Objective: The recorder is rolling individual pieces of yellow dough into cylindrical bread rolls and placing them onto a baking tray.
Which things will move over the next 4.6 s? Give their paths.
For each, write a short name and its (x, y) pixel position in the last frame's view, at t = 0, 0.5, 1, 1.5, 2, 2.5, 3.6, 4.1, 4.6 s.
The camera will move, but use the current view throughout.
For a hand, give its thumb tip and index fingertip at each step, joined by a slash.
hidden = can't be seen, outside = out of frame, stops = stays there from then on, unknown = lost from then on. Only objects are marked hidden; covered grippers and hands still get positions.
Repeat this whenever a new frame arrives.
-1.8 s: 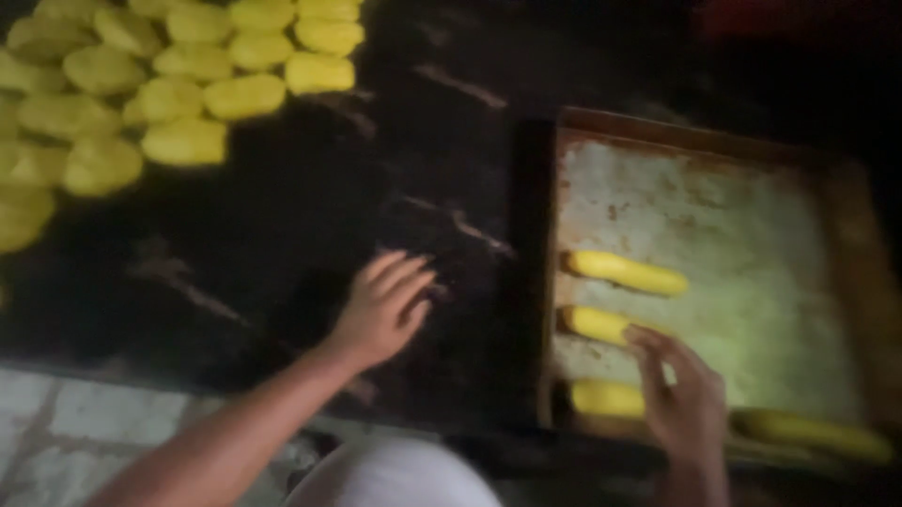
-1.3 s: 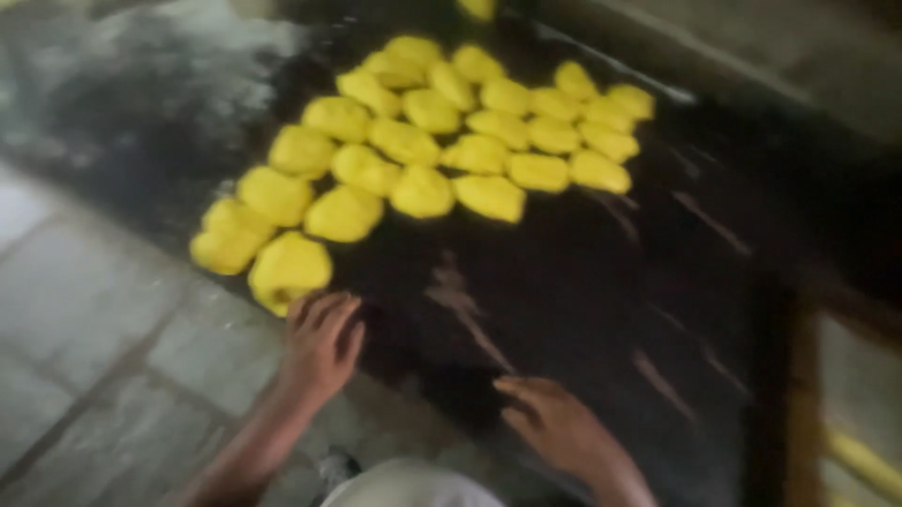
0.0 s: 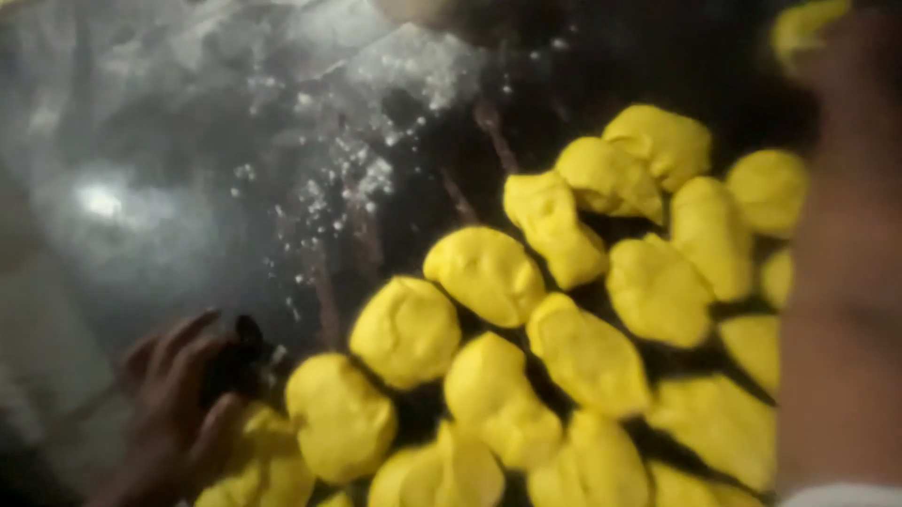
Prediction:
yellow dough piece: (806, 28) (840, 390) outside outside outside outside outside outside outside
left hand: (231, 398)/(217, 338) (265, 362)/(263, 339) (284, 475)/(304, 433) outside outside outside outside outside outside

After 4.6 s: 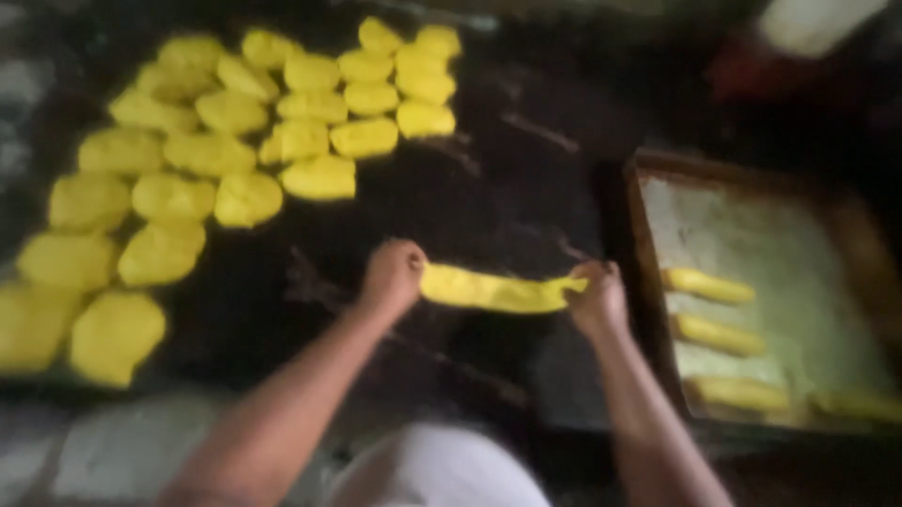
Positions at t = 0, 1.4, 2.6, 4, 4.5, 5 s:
yellow dough piece: (496, 292) (494, 308) (496, 300) (501, 301) (472, 290) (478, 313)
left hand: (422, 264)/(425, 261) (493, 388)/(485, 320) (513, 239)/(500, 246) (502, 354)/(490, 295) (517, 274)/(507, 259) (517, 340)/(501, 312)
right hand: (562, 293)/(574, 274) (483, 383)/(495, 325) (502, 264)/(504, 246) (512, 342)/(525, 295) unknown

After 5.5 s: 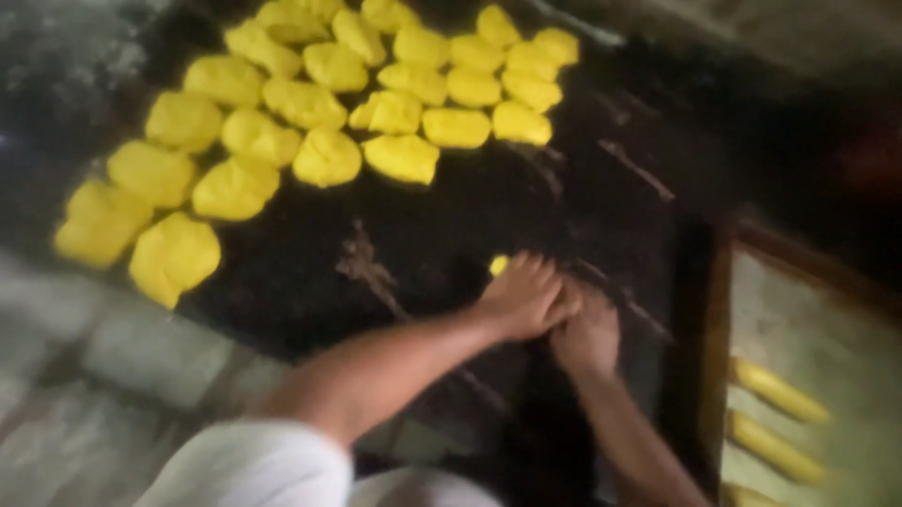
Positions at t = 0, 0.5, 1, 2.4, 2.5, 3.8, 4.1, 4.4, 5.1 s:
yellow dough piece: (536, 286) (548, 317) (629, 339) (736, 339) (727, 332) hidden hidden (762, 333) (762, 333)
yellow dough piece: (555, 46) (555, 46) (555, 46) (555, 46) (555, 46) (557, 40) (704, 18) (502, 291) (495, 328)
left hand: (571, 303)/(555, 280) (510, 312)/(538, 277) (627, 334)/(643, 310) (620, 343)/(629, 317) (564, 345)/(569, 317) (259, 273)/(253, 246) (272, 291)/(263, 257) (279, 274)/(263, 248) (546, 265)/(553, 230)
right hand: (566, 310)/(568, 275) (591, 356)/(606, 312) (688, 380)/(699, 351) (791, 348)/(794, 334) (761, 338)/(762, 322) (558, 51)/(571, 44) (561, 193)/(572, 178) (490, 342)/(503, 316) (492, 272)/(513, 225)

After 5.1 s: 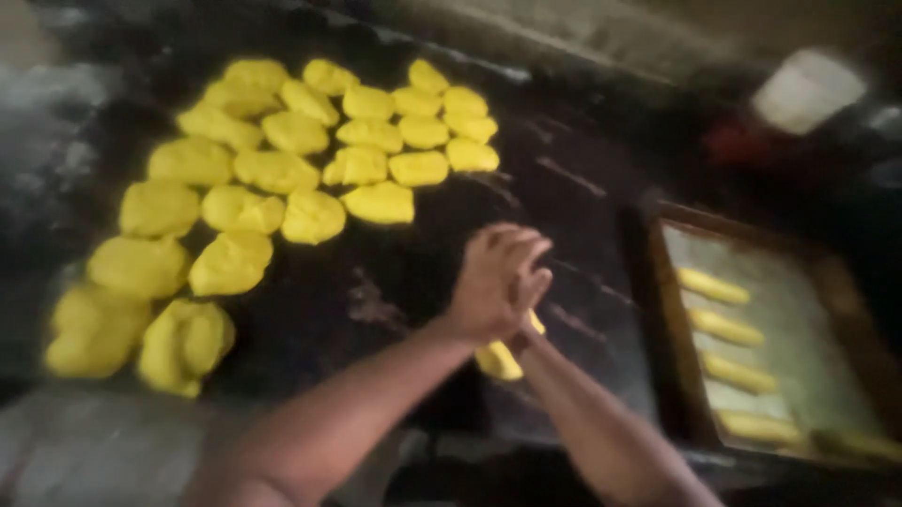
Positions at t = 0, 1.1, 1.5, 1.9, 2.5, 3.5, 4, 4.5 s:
yellow dough piece: (507, 348) (536, 292) (557, 333) (558, 282) (544, 300) (546, 310) (520, 284) (542, 328)
left hand: (538, 281)/(536, 249) (526, 261)/(515, 232) (514, 366)/(525, 335) (518, 331)/(524, 289) (527, 269)/(503, 250) (486, 296)/(483, 281) (478, 288)/(477, 287) (496, 288)/(500, 250)
right hand: (482, 297)/(492, 250) (528, 257)/(527, 238) (538, 381)/(531, 347) (541, 330)/(541, 297) (535, 265)/(543, 232) (553, 306)/(562, 294) (520, 296)/(515, 282) (506, 277)/(511, 249)

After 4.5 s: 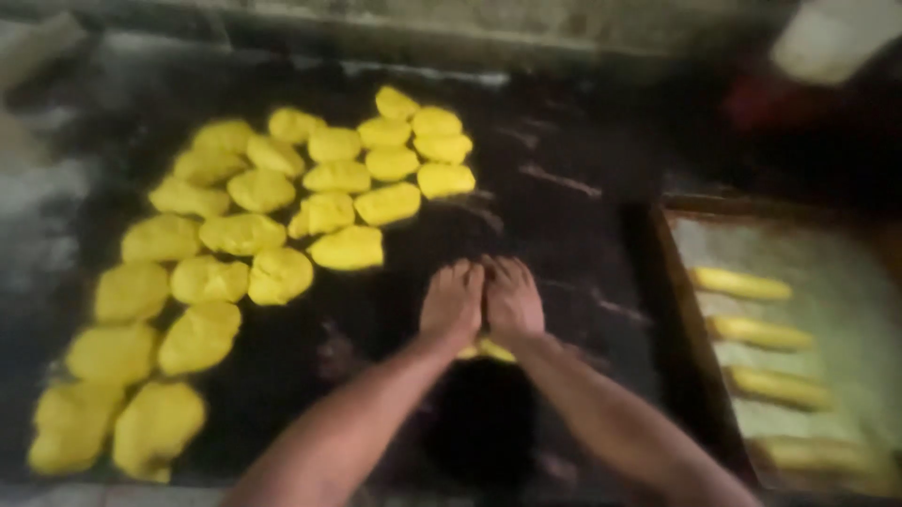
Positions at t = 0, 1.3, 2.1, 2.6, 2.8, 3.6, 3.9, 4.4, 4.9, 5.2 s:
yellow dough piece: (486, 342) (479, 334) (476, 357) (480, 291) (483, 306) (475, 293) (482, 291) (636, 277) (743, 238) (727, 244)
left hand: (471, 293)/(470, 254) (478, 274)/(467, 258) (464, 450)/(456, 392) (494, 242)/(475, 233) (496, 300)/(477, 281) (457, 303)/(458, 271) (427, 294)/(448, 262) (596, 278)/(606, 257) (705, 238)/(715, 219) (678, 240)/(685, 212)
right hand: (478, 282)/(481, 252) (485, 289)/(485, 277) (492, 441)/(497, 382) (497, 243)/(498, 223) (493, 298)/(489, 273) (505, 327)/(502, 282) (518, 317)/(516, 270) (682, 294)/(682, 264) (780, 264)/(789, 235) (804, 279)/(799, 245)

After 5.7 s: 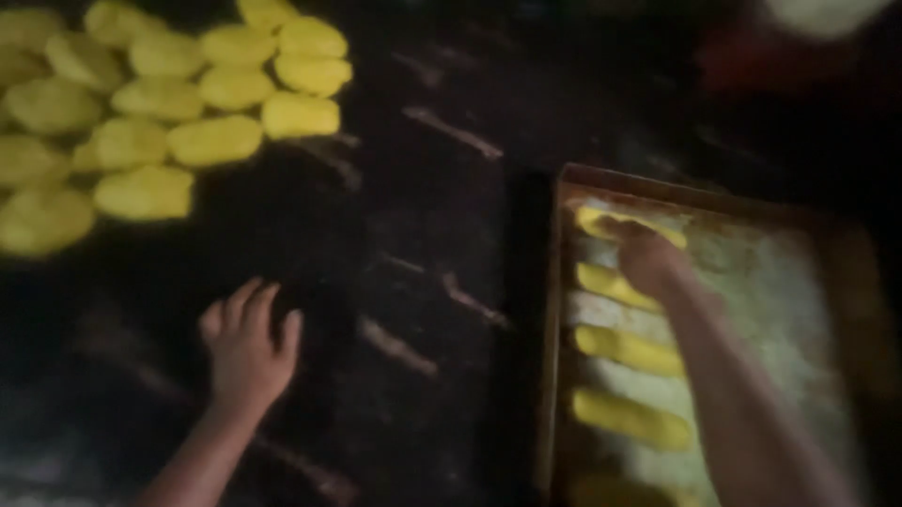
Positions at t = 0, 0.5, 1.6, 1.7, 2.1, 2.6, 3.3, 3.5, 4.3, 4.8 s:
yellow dough piece: (630, 228) (575, 216) stops
yellow dough piece: (300, 115) (300, 115) (276, 138) (278, 168) (303, 423) (314, 411) (347, 399) (364, 327) (359, 304) (359, 378)
left hand: (297, 324)/(271, 292) (190, 412)/(171, 377) (43, 394)/(1, 364) (33, 397)/outside (34, 397)/outside (300, 349)/(274, 294) outside/(310, 440) (335, 313)/(326, 281) (320, 338)/(337, 310) (304, 286)/(315, 277)
right hand: (636, 243)/(612, 206) (400, 401)/(393, 359) (288, 147)/(305, 141) (278, 202)/(303, 180) (324, 373)/(334, 347) (394, 314)/(375, 277) (352, 496)/(330, 446) (361, 303)/(358, 270) (349, 347)/(360, 326) (349, 305)/(363, 303)

